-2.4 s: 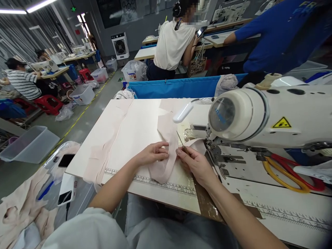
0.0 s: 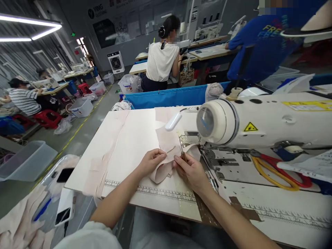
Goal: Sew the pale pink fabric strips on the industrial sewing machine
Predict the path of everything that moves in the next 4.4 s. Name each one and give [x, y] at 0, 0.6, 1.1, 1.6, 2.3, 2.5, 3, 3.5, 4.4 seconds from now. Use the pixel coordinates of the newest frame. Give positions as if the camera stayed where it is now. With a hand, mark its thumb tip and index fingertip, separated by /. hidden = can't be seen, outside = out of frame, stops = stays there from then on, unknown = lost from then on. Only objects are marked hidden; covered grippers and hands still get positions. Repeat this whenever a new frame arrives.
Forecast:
pale pink fabric strip: [168, 154] [167, 151] [181, 156] [188, 163] [186, 156] [184, 157] [181, 154] [185, 150] [180, 150]
wooden-handled awl: [183, 154] [174, 163] [197, 164] [209, 171] [208, 173] [204, 174] [203, 177] [201, 172] [197, 171]
left hand: [170, 154]/[166, 158] [170, 162]/[170, 163] [173, 171]/[170, 169] [184, 167]/[186, 166] [178, 164]/[183, 166] [173, 156]/[180, 158] [161, 140]/[167, 140] [190, 165]/[191, 177] [188, 160]/[180, 152]
right hand: [175, 154]/[177, 165] [173, 162]/[168, 159] [202, 171]/[194, 162] [207, 174]/[206, 180] [203, 173]/[210, 185] [199, 175]/[202, 185] [198, 179]/[193, 180] [197, 175]/[190, 175] [193, 172]/[191, 176]

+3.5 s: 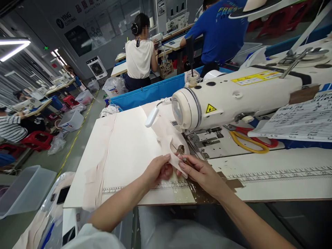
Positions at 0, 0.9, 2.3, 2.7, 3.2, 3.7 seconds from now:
pale pink fabric strip: [169, 142] [165, 142] [170, 137] [157, 118] [141, 118] [141, 118]
wooden-handled awl: [184, 158] [182, 158] [180, 177] [180, 174] [175, 175] hidden
left hand: [171, 154]/[177, 165] [171, 151]/[166, 144] [172, 143]/[166, 138] [131, 105]/[136, 106] [95, 171]/[96, 170] [86, 172]/[90, 172]
right hand: [179, 163]/[176, 164] [178, 160]/[179, 164] [186, 177]/[175, 172] [186, 175]/[174, 170] [176, 178]/[168, 173] unknown

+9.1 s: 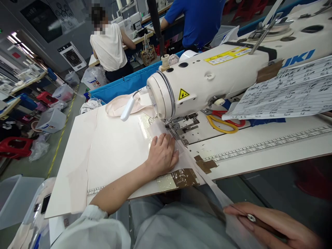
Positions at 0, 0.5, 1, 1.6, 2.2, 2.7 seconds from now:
pale pink fabric strip: [192, 165] [190, 161] [187, 158] [186, 160] [183, 157] [182, 158]
wooden-handled awl: hidden hidden [216, 182] [215, 190] [216, 190] [216, 194]
left hand: [177, 151]/[174, 138] [180, 151]/[174, 139] [167, 141]/[170, 137] [169, 145]/[170, 134] [172, 145]/[173, 136] [174, 149]/[174, 139]

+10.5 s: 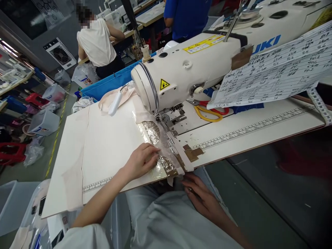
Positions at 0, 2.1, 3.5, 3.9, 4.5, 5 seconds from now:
pale pink fabric strip: [162, 142] [163, 152] [166, 147] stops
wooden-handled awl: [190, 190] [199, 195] [174, 131] stops
left hand: [157, 155]/[161, 152] [156, 128]/[160, 130] [159, 126]/[160, 126] stops
right hand: [188, 189]/[179, 184] [190, 194]/[171, 185] [179, 137]/[173, 133] stops

